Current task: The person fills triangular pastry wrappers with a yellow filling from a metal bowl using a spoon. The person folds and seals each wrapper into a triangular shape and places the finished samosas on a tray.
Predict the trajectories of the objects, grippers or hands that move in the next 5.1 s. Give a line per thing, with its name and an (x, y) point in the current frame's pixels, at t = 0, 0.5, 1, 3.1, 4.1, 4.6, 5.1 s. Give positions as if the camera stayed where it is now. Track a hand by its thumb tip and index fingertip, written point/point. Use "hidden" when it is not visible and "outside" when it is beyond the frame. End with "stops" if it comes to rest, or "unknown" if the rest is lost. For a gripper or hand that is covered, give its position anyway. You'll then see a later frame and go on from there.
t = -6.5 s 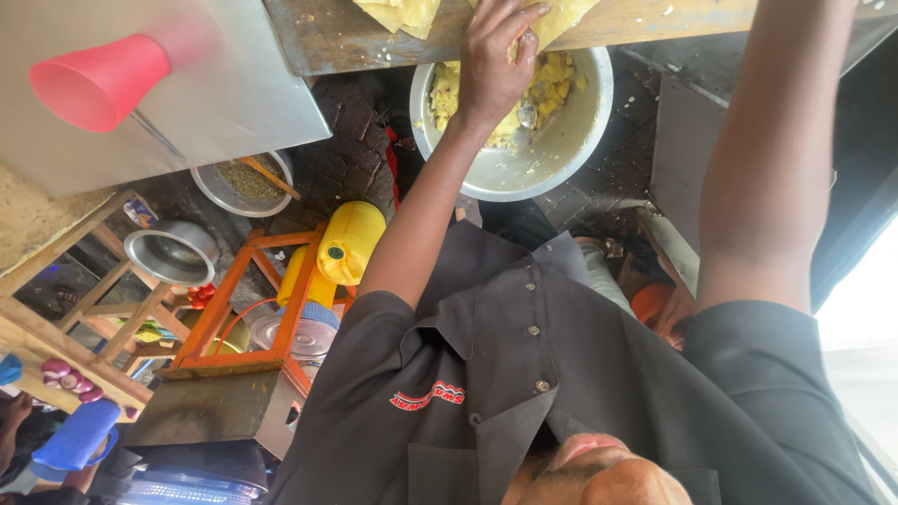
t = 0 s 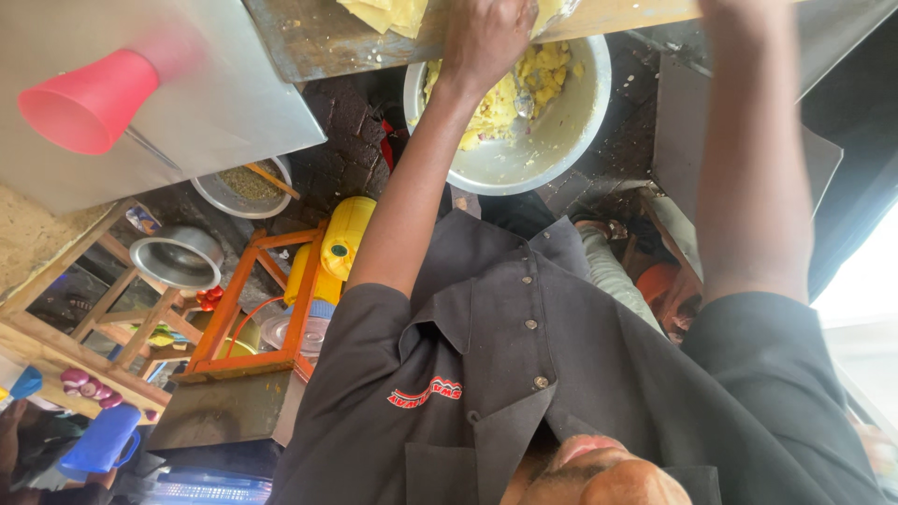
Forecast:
yellow pastry wrapper: (546, 14) (538, 19) (531, 24) hidden hidden hidden (574, 26)

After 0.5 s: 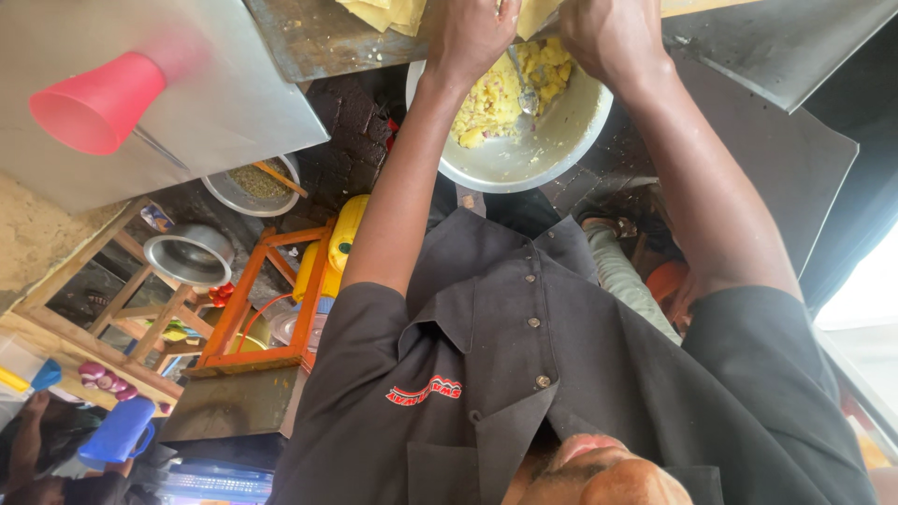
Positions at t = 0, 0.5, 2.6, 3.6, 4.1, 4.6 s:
yellow pastry wrapper: (536, 15) (529, 20) hidden hidden hidden (571, 22)

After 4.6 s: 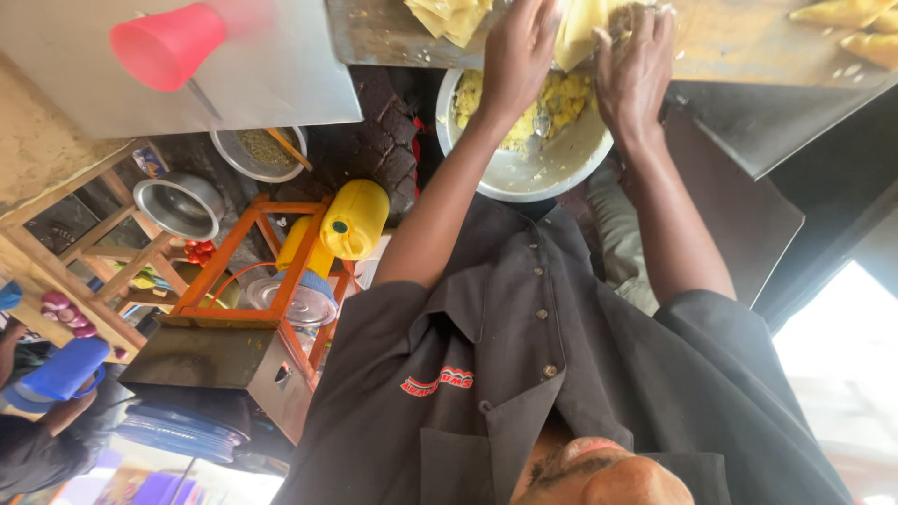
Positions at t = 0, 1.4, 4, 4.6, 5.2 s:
yellow pastry wrapper: (577, 31) (321, 312) (305, 336) (293, 319) (286, 319)
metal spoon: (542, 115) (542, 115) hidden (548, 142) (508, 127)
left hand: (553, 19)/outside (322, 301)/(324, 276) (333, 331)/(303, 321) (329, 317)/(305, 306) (322, 318)/(295, 313)
right hand: (614, 34)/(644, 5) (324, 348)/(315, 329) (544, 155)/(551, 149) (526, 186)/(511, 176) (495, 167)/(495, 162)

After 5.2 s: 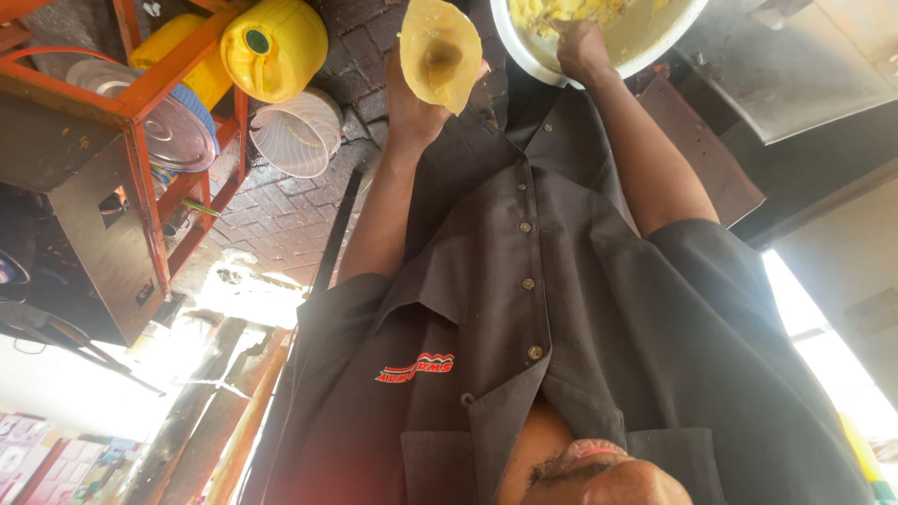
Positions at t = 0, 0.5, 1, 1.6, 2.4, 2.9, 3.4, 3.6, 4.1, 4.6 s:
yellow pastry wrapper: (439, 53) (468, 67) (615, 113) (670, 146) (679, 184) (694, 205) (681, 223) (685, 221) (662, 170) (664, 178)
metal spoon: (556, 25) (566, 42) (648, 128) (709, 209) (745, 220) (719, 229) (717, 239) (724, 240) (747, 230) (709, 211)
left hand: (486, 71)/(459, 49) (501, 88)/(478, 58) (618, 153)/(622, 96) (666, 184)/(674, 122) (676, 212)/(705, 168) (689, 238)/(721, 198) (686, 235)/(720, 204) (686, 232)/(720, 206) (664, 188)/(695, 151) (665, 204)/(692, 156)
right hand: (569, 45)/(568, 40) (596, 72)/(570, 47) (703, 217)/(683, 174) (789, 300)/(771, 277) (841, 300)/(793, 284) (819, 309)/(775, 289) (806, 317)/(776, 296) (807, 318)/(773, 298) (826, 311)/(794, 296) (792, 287)/(750, 275)

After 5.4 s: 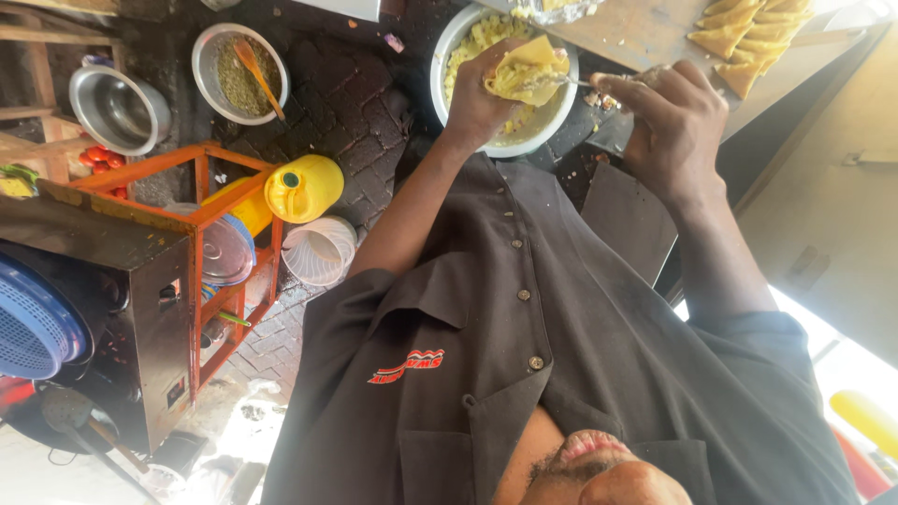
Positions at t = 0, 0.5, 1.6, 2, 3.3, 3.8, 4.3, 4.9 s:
yellow pastry wrapper: (528, 73) (471, 21) (560, 26) (603, 16) (495, 43) (528, 57) (532, 52) (559, 39)
left hand: (542, 87)/(537, 39) (498, 40)/(489, 9) (563, 83)/(567, 29) (594, 80)/(615, 17) (526, 69)/(527, 16) (535, 81)/(548, 56) (537, 45)/(551, 39) (551, 25)/(560, 13)
right hand: (653, 101)/(601, 82) (589, 116)/(574, 98) (569, 70)/(570, 58) (583, 68)/(593, 33) (505, 34)/(506, 21) (524, 48)/(545, 27) (562, 68)/(583, 43) (561, 68)/(580, 51)

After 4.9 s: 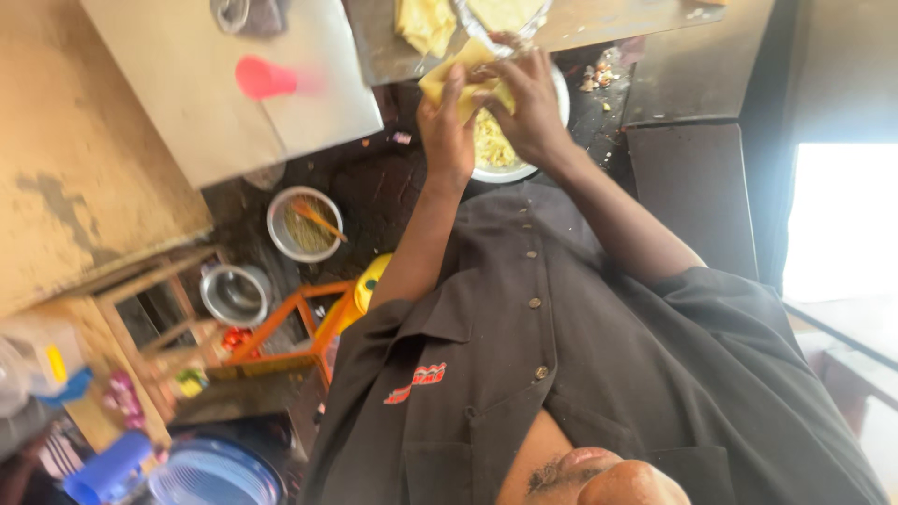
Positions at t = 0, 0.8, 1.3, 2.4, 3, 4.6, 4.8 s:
yellow pastry wrapper: (466, 77) (496, 50) (501, 65) (452, 48) (485, 71) (470, 101) (479, 96)
left hand: (454, 72)/(459, 59) (495, 52)/(492, 32) (511, 74)/(506, 55) (452, 54)/(446, 41) (472, 81)/(483, 56) (460, 111)/(469, 92) (469, 109)/(474, 90)
right hand: (479, 95)/(485, 75) (527, 56)/(528, 52) (531, 68)/(540, 39) unknown

